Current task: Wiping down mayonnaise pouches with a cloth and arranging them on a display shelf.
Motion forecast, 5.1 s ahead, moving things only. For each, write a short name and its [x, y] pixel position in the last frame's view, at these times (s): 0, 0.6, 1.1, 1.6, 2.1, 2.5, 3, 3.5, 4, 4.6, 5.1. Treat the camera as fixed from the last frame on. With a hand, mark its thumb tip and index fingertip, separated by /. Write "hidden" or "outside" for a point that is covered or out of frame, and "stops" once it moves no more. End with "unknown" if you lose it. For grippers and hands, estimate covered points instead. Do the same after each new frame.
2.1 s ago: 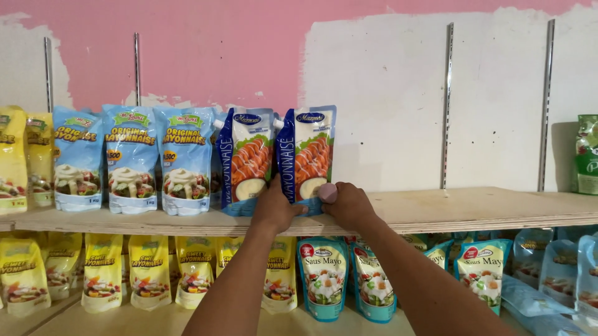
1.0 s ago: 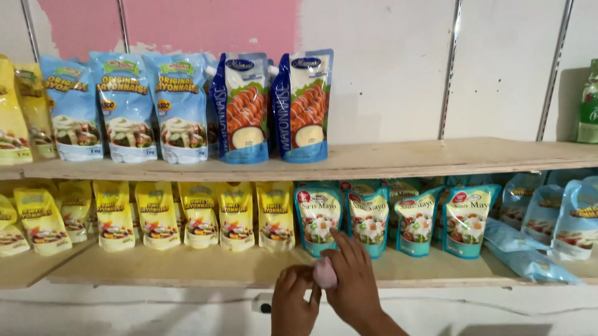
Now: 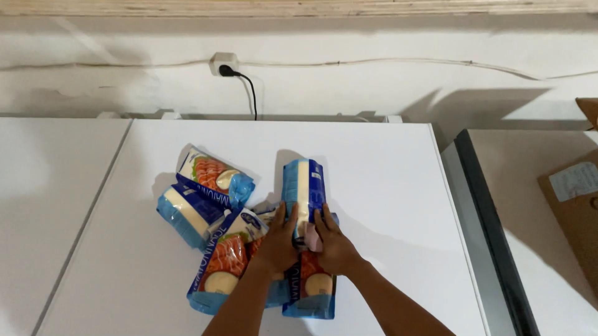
pink cloth: [313, 239] [375, 206] [399, 189] [354, 241] [362, 214] [349, 238] [343, 272] [338, 291] [431, 204] [365, 214] [341, 238]
dark blue mayonnaise pouch: [304, 198] [348, 202] [396, 256] [372, 245] [374, 264] [372, 262] [373, 260] [367, 260] [414, 195] [372, 224] [377, 224]
left hand: [302, 251]/[294, 204] [331, 187]/[332, 177] [362, 213]/[362, 223] [338, 201]/[345, 198] [346, 213]/[338, 209] [343, 213]/[339, 217] [343, 212]/[337, 213] [344, 207]/[339, 214] [394, 187]/[390, 189] [321, 212]/[326, 210] [320, 212]/[327, 211]
right hand: [306, 253]/[315, 208] [361, 206]/[355, 201] [385, 192]/[387, 183] [365, 250]/[368, 219] [365, 227]/[361, 203] [360, 244]/[358, 219] [353, 272]/[340, 255] [354, 287]/[345, 279] [430, 204]/[424, 195] [380, 223]/[370, 201] [356, 242]/[338, 225]

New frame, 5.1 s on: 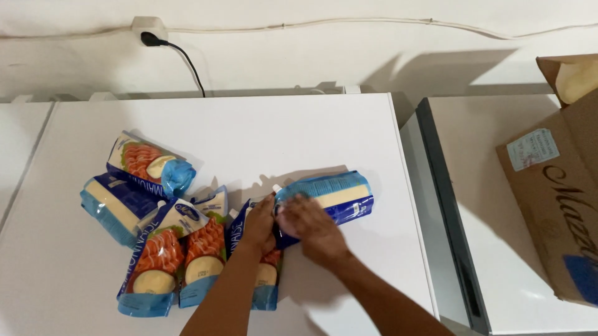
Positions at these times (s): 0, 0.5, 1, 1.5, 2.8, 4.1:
pink cloth: [288, 222] [368, 187] [355, 202] [361, 206] [347, 236] outside
dark blue mayonnaise pouch: [323, 205] [319, 205] [325, 195] [326, 190] [324, 177] hidden
left hand: [270, 194]/[280, 192] [274, 192]/[279, 193] [297, 164]/[306, 160] [319, 199]/[323, 172] [327, 206]/[318, 188] unknown
right hand: [304, 225]/[284, 209] [360, 192]/[371, 182] [352, 185]/[339, 184] [361, 193]/[352, 192] [340, 195]/[334, 191] unknown

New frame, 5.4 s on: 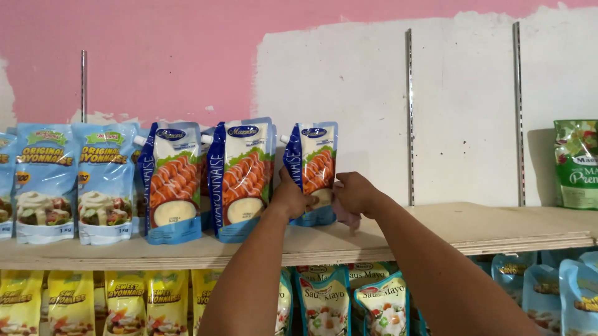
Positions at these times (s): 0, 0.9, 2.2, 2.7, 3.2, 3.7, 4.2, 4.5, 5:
pink cloth: [346, 214] hidden hidden hidden outside outside hidden outside outside
left hand: [316, 202]/[285, 166] [314, 202]/[273, 177] [318, 208]/[280, 185] [323, 228]/[313, 228] outside outside outside outside outside
right hand: [335, 185]/[329, 182] [330, 243]/[339, 246] [335, 228]/[340, 237] [349, 230]/[356, 233] [309, 310]/[301, 327] outside outside outside outside

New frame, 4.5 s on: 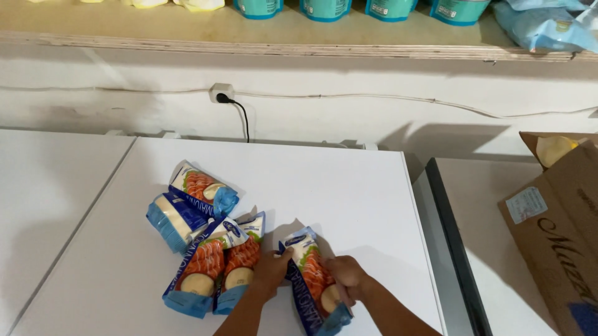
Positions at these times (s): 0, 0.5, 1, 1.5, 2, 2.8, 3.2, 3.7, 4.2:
pink cloth: [344, 293] [333, 242] [306, 247] [304, 244] [301, 241] [333, 228] [340, 223] [325, 241] [304, 240]
dark blue mayonnaise pouch: [313, 283] [336, 281] [341, 287] [335, 287] [336, 286] [342, 282] [343, 283] [338, 282] [338, 287]
left hand: [290, 249]/[288, 258] [295, 259]/[291, 258] [294, 261]/[291, 260] [298, 257]/[294, 262] [297, 258]/[292, 265] [298, 256]/[294, 263] [298, 255]/[291, 261] [291, 261]/[288, 258] [303, 269]/[283, 241]
right hand: [325, 257]/[324, 268] [325, 242]/[330, 239] [302, 248]/[302, 242] [310, 236]/[310, 235] [300, 241]/[300, 238] [347, 205]/[334, 203] [352, 208]/[350, 197] [321, 245]/[323, 237] [307, 243]/[304, 241]

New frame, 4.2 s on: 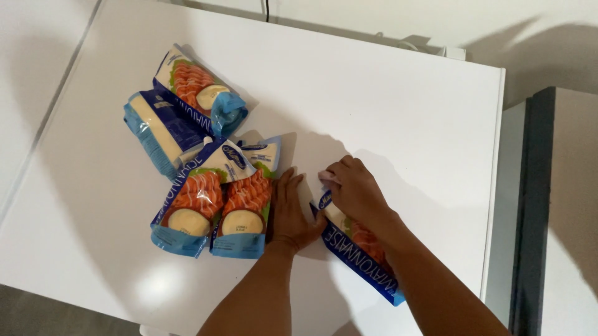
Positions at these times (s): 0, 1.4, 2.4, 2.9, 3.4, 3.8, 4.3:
pink cloth: [327, 176] [322, 197] [376, 182] [337, 223] [348, 197] [377, 197] [331, 177]
dark blue mayonnaise pouch: [363, 245] [368, 247] [370, 237] [332, 208] [333, 240] [348, 232] [352, 235]
left hand: [320, 211]/[300, 173] [326, 204]/[303, 166] [319, 205]/[302, 170] [322, 199]/[304, 170] [320, 199]/[299, 168] [314, 195]/[303, 170] [333, 213]/[319, 173]
right hand: [330, 182]/[327, 178] [331, 198]/[324, 193] [364, 183]/[372, 194] [326, 222]/[335, 244] [327, 202]/[337, 210] [358, 199]/[371, 212] [331, 176]/[333, 175]

